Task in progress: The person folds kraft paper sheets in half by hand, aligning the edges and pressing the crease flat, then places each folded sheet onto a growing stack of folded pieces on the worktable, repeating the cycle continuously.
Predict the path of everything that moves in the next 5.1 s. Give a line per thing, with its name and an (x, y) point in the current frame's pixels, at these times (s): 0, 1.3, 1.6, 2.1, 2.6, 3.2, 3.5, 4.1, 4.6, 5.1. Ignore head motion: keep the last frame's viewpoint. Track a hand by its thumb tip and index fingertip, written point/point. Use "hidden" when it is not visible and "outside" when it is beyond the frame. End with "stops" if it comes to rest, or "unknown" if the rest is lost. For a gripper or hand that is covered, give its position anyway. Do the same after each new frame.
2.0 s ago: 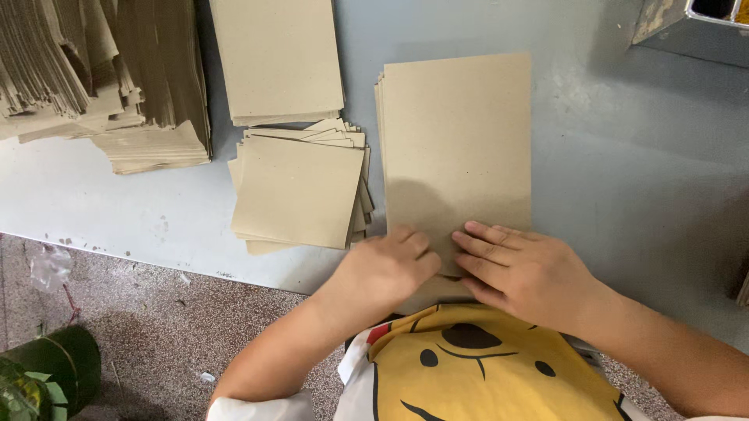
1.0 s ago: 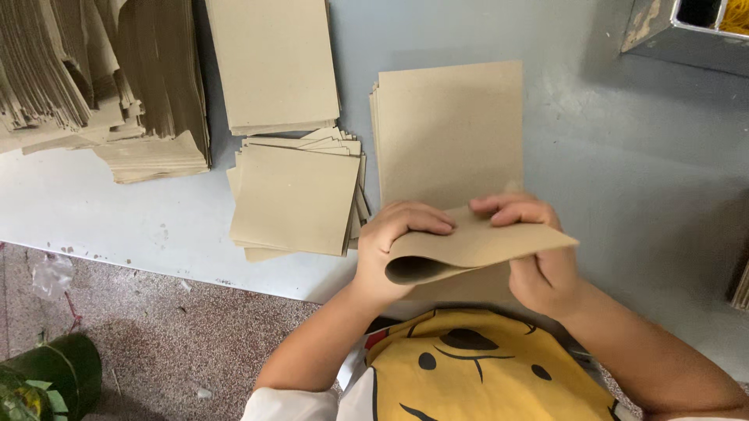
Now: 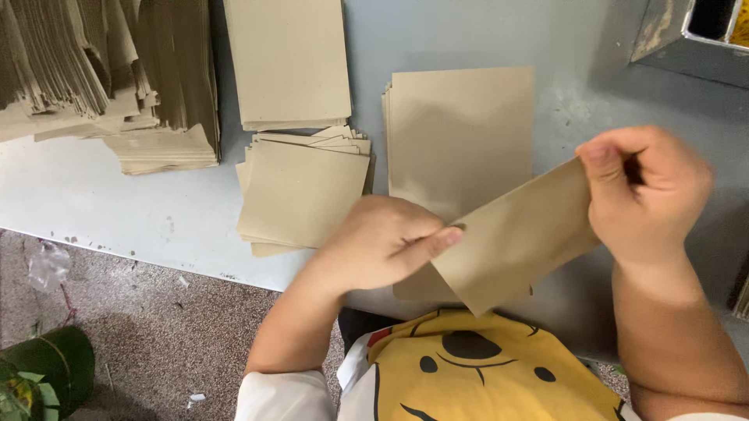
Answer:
kraft paper sheet: (521, 237) (310, 195) (310, 195) (310, 195) (310, 195) (310, 195) (310, 195) (310, 195) (310, 195) hidden
kraft paper sheet: (460, 164) (460, 164) (460, 164) (462, 180) (448, 196) (480, 219) (474, 236) (542, 263) (404, 217) (313, 189)
left hand: (453, 238)/(418, 249) (397, 268)/(382, 252) (430, 294)/(434, 276) (419, 287)/(424, 272) (436, 271)/(399, 185) (459, 232)/(447, 218) (433, 226)/(429, 226) (468, 287)/(454, 296) (398, 263)/(401, 249) (399, 288)/(402, 261)
right hand: (592, 149)/(595, 164) (457, 293)/(454, 267) (455, 294)/(450, 265) (459, 290)/(451, 264) (496, 269)/(486, 250) (528, 222)/(519, 207) (520, 222)/(520, 202) (597, 177)/(625, 184) (490, 274)/(511, 222) (454, 309)/(445, 261)

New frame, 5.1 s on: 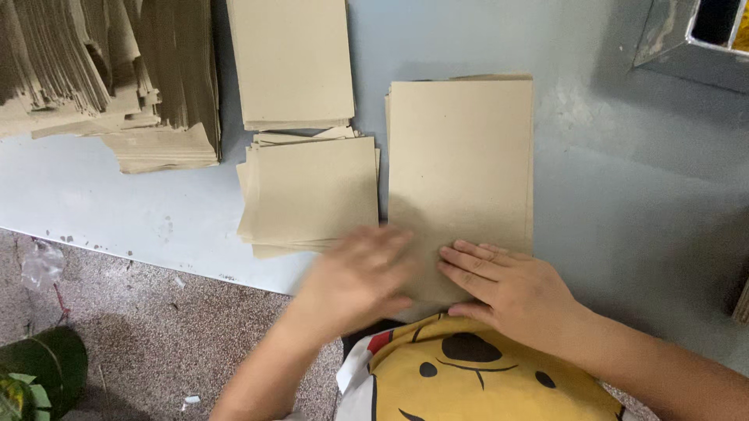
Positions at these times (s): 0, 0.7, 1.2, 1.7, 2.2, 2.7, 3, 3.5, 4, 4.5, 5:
kraft paper sheet: (460, 193) (460, 193) (489, 246) (491, 254) (477, 249) (483, 231) (507, 286) (586, 213) (306, 196) stops
kraft paper sheet: hidden hidden (464, 169) (464, 169) (464, 169) (464, 169) (464, 169) (464, 169) (464, 169) (464, 169) (462, 191)
left hand: (399, 290)/(401, 263) (427, 274)/(413, 244) (465, 267)/(467, 235) (462, 283)/(452, 243) (444, 256)/(439, 240) (427, 228)/(431, 218) (499, 287)/(498, 278) (417, 281)/(423, 270) (308, 245)/(304, 226) (404, 308)/(417, 275) (416, 296)/(409, 274)
right hand: (454, 311)/(445, 264) (474, 283)/(454, 260) (530, 236)/(540, 188) (536, 253)/(528, 237) (517, 243)/(508, 227) (546, 222)/(578, 175) (505, 282)/(530, 264) (599, 224)/(657, 179) (443, 314)/(444, 247) (467, 319)/(451, 257) (470, 314)/(456, 259)

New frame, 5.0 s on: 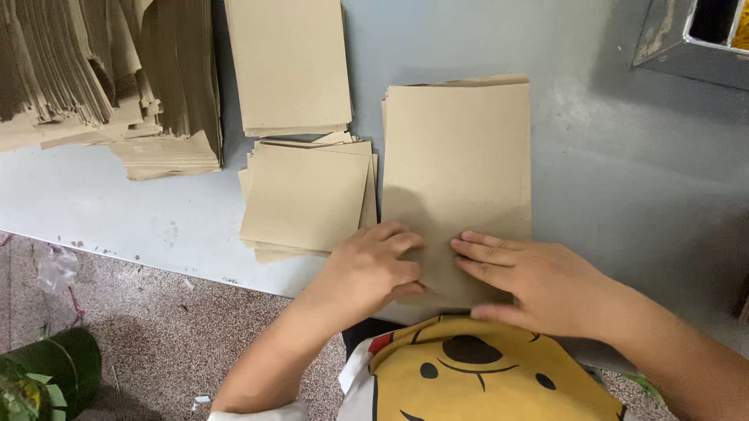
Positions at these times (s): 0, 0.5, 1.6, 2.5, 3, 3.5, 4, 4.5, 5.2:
kraft paper sheet: (456, 194) (446, 194) (479, 237) (533, 245) (459, 219) (307, 203) stops
kraft paper sheet: hidden (460, 183) (460, 183) (460, 183) (460, 183) (460, 183) (460, 183) (462, 197) (438, 198)
left hand: (418, 298)/(411, 275) (439, 283)/(403, 195) (436, 259)/(416, 223) (467, 254)/(448, 270) (408, 273)/(424, 246) (359, 267)/(339, 237) (423, 316)/(419, 290) (423, 316)/(423, 288) (427, 276)/(391, 189)
right hand: (472, 316)/(458, 260) (513, 260)/(507, 266) (532, 233)/(523, 222) (578, 164)/(589, 173) (462, 329)/(486, 272) (463, 319)/(447, 264) (461, 313)/(450, 269) (463, 313)/(449, 267) (490, 281)/(475, 257)

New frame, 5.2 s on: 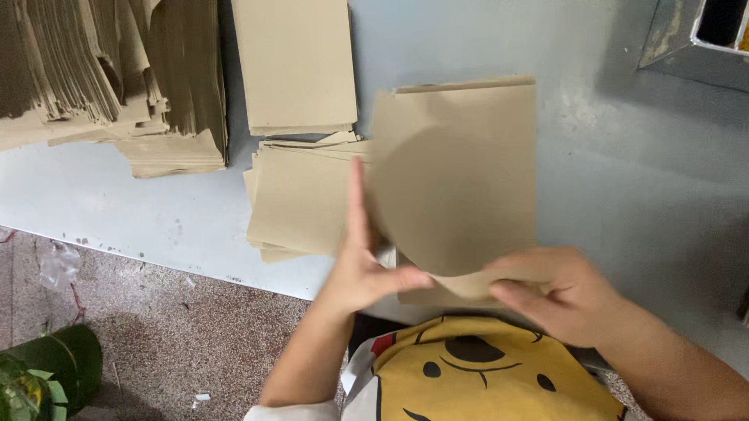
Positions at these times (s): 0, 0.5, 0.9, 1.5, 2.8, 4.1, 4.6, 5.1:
kraft paper sheet: (442, 199) (489, 220) (486, 216) (485, 200) (513, 251) (515, 215) (560, 180) (592, 171)
kraft paper sheet: hidden hidden hidden hidden hidden (510, 186) (350, 225) (313, 212)
left hand: (430, 276)/(394, 189) (474, 244)/(427, 151) (463, 230)/(454, 210) (461, 218)/(448, 195) (463, 248)/(473, 225) (461, 230)/(463, 197) (386, 229)/(393, 210) (288, 240)/(289, 221)
right hand: (493, 282)/(478, 258) (502, 250)/(511, 170) (478, 234)/(479, 185) (483, 207)/(477, 194) (508, 259)/(543, 227) (518, 262)/(508, 247) (584, 226)/(584, 208) (647, 184)/(682, 149)

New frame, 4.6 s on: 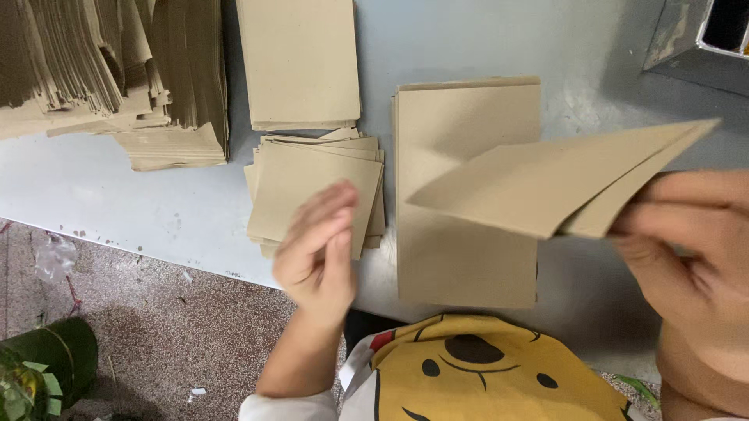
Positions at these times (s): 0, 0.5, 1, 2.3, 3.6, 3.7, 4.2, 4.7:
kraft paper sheet: (562, 181) (593, 173) (464, 146) (465, 196) (469, 144) (468, 144) (399, 170) (313, 177)
kraft paper sheet: (350, 222) (314, 208) (297, 189) stops
left hand: (386, 227)/(394, 208) (288, 236)/(289, 217) (392, 291)/(401, 277) (403, 272)/(413, 234) (426, 202)/(437, 183) (425, 201)/(436, 182) (339, 217)/(350, 194) (324, 244)/(307, 208)
right hand: (584, 227)/(585, 209) (647, 187)/(684, 152) (522, 198)/(515, 202) (511, 226)/(486, 179) (469, 204)/(459, 190) (484, 205)/(476, 195) (483, 313)/(487, 277) (484, 319)/(478, 282)

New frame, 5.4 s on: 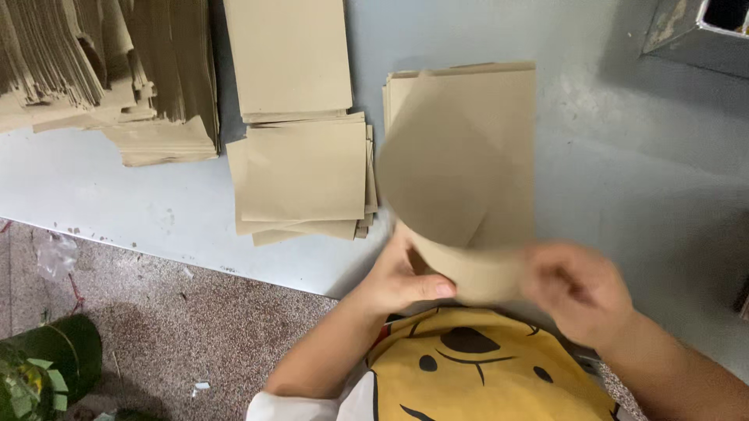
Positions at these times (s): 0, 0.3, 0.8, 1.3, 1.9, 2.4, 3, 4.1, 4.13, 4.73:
kraft paper sheet: (442, 205) (485, 218) (482, 214) (476, 206) (497, 242) (618, 169) (308, 177) (314, 181) stops
kraft paper sheet: hidden (461, 159) (461, 159) (461, 159) (461, 159) (461, 159) (461, 159) (473, 207) (471, 207) (500, 244)
left hand: (451, 286)/(458, 253) (459, 233)/(462, 216) (462, 236)/(441, 210) (463, 220)/(436, 196) (503, 240)/(503, 235) (446, 232)/(448, 194) (348, 235)/(331, 206) (462, 224)/(425, 168) (463, 225)/(426, 165) (506, 263)/(505, 249)
right hand: (529, 278)/(523, 263) (532, 217)/(558, 159) (528, 222)/(532, 183) (528, 201)/(521, 188) (517, 227)/(544, 217) (591, 194)/(639, 177) (463, 310)/(467, 282) (523, 201)/(520, 167) (523, 199)/(513, 172) (494, 255)/(512, 229)

